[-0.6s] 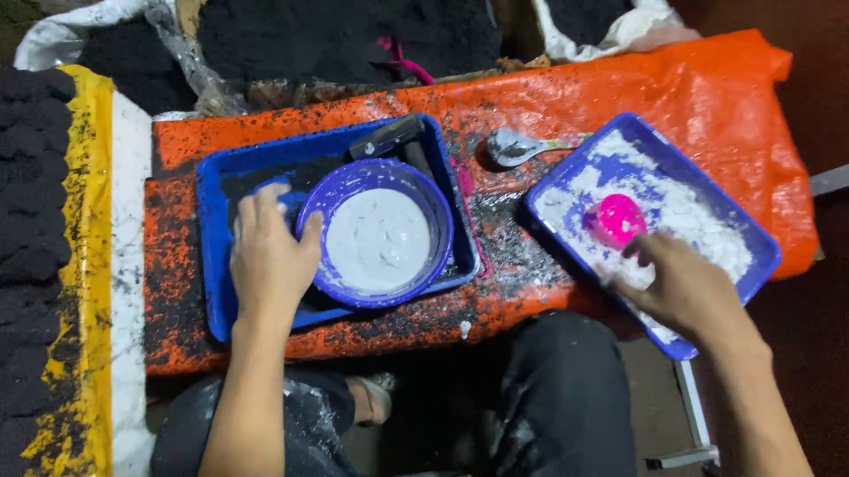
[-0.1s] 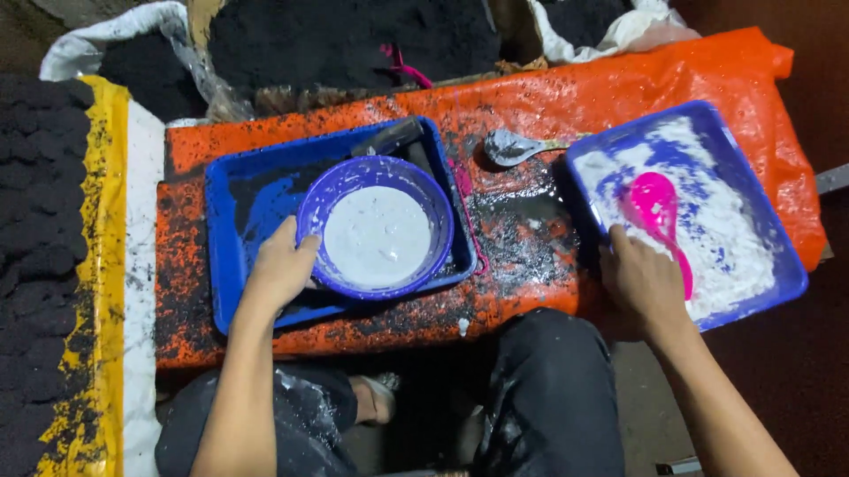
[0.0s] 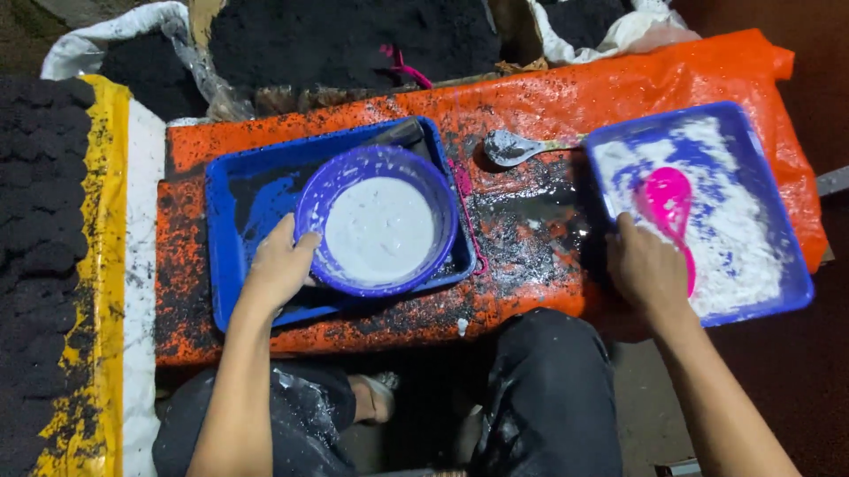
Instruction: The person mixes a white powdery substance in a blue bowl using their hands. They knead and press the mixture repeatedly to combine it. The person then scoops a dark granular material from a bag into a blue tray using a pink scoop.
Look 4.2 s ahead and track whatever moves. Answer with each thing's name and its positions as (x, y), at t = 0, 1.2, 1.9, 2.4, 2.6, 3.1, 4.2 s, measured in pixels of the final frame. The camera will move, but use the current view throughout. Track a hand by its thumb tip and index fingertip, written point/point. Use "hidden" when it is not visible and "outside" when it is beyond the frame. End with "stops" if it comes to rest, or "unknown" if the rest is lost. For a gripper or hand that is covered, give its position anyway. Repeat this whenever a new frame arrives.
round purple-blue bowl of white mixture: (377, 220) (557, 207) (534, 201) stops
purple-blue tray of white powder: (699, 216) (725, 204) (725, 204) hidden hidden hidden hidden
pink scoop coated in black powder: (403, 66) (403, 66) (375, 54) outside outside (326, 39) (329, 52)
left hand: (314, 230)/(324, 228) (362, 201)/(371, 191) (340, 192)/(342, 200) (331, 177)/(337, 184) (335, 180)/(338, 185) (331, 179)/(338, 182) (208, 143)/(212, 135)
right hand: (612, 241)/(627, 234) (578, 190)/(563, 194) (408, 67)/(421, 65) (428, 8)/(429, 8) (437, 13)/(435, 17) (341, 53)/(346, 48) (357, 69)/(343, 66)

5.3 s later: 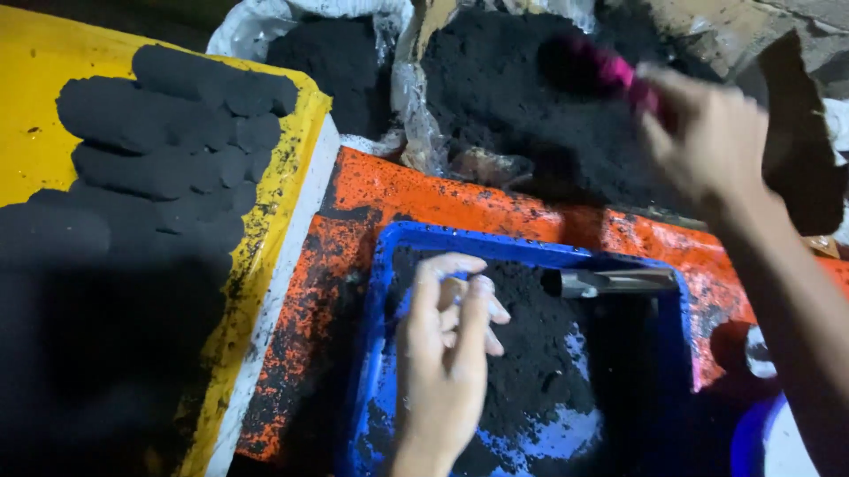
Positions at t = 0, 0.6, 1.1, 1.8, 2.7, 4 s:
pink scoop coated in black powder: (610, 70) (551, 75) (568, 34) (502, 94) (536, 80) (649, 287)
left hand: (482, 284)/(484, 271) (500, 284)/(503, 272) (497, 279)/(503, 273) (501, 281)/(507, 279) (508, 281)/(513, 280) (425, 269)/(442, 265)
right hand: (646, 106)/(639, 68) (569, 99)/(559, 87) (589, 66)/(578, 49) (522, 113)/(509, 112) (552, 93)/(532, 88) (686, 338)/(666, 304)

